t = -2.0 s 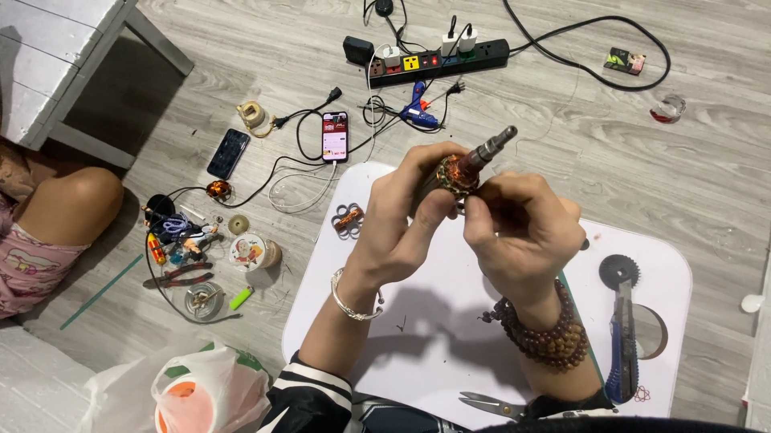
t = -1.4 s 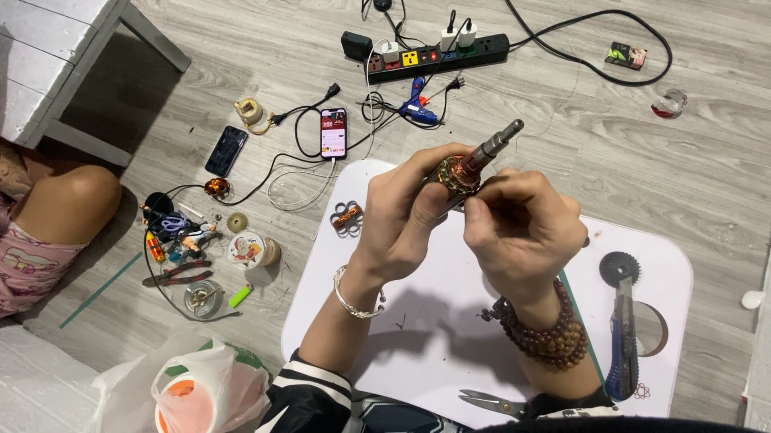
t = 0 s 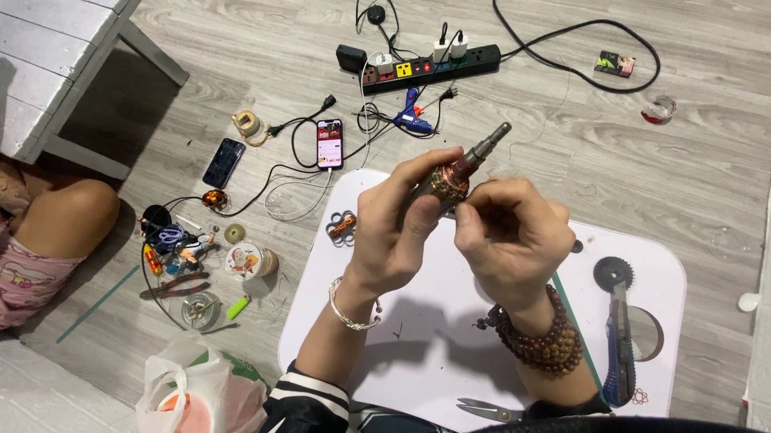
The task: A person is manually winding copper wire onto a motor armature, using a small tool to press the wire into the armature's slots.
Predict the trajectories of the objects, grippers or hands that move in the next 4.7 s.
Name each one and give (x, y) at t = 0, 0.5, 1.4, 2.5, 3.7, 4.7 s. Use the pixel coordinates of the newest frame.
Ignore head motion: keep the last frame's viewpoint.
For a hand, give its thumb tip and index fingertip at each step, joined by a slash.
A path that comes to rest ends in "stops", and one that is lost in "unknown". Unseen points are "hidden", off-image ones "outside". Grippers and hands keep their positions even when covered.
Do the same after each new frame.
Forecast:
left hand: (432, 198)/(455, 151) (422, 195)/(461, 161) (442, 211)/(454, 165) (446, 224)/(458, 177) (442, 223)/(456, 175) (444, 210)/(451, 166)
right hand: (458, 199)/(466, 209) (460, 216)/(467, 225) (479, 210)/(489, 203) (465, 221)/(480, 216) (458, 221)/(474, 213) (462, 212)/(475, 208)

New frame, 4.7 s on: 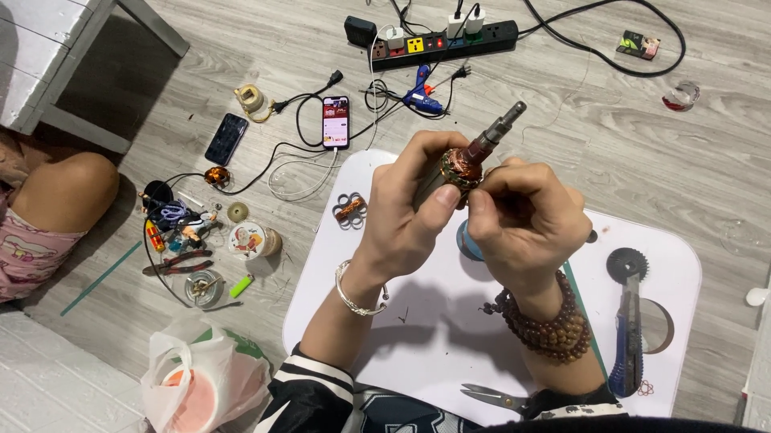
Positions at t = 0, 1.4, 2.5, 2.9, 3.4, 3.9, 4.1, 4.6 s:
left hand: (457, 195)/(465, 148) (450, 187)/(468, 136) (450, 191)/(471, 143) (456, 194)/(474, 144) (459, 207)/(481, 153) (452, 208)/(478, 157) stops
right hand: (474, 197)/(489, 194) (483, 188)/(495, 178) (483, 191)/(493, 184) (485, 190)/(501, 190) (495, 202)/(510, 196) (489, 202)/(503, 198) (491, 205)/(501, 201) (485, 209)/(496, 203)

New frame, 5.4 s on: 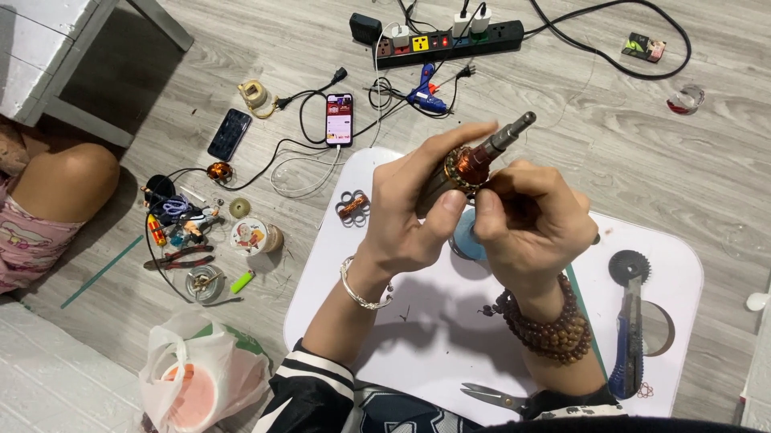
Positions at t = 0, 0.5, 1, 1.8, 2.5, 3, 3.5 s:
copper-wound motor armature: (467, 167) (456, 175) (459, 180) (456, 179) (454, 180) (453, 179) (463, 170)
left hand: (461, 200)/(485, 127) (446, 206)/(472, 155) (449, 213)/(477, 161) (448, 215)/(472, 180) (456, 210)/(479, 177) (454, 214)/(475, 182) (449, 194)/(474, 154)
right hand: (484, 196)/(499, 189) (471, 201)/(484, 196) (473, 205)/(487, 200) (475, 203)/(485, 198) (465, 197)/(475, 203) (464, 196)/(474, 202) (475, 197)/(490, 195)

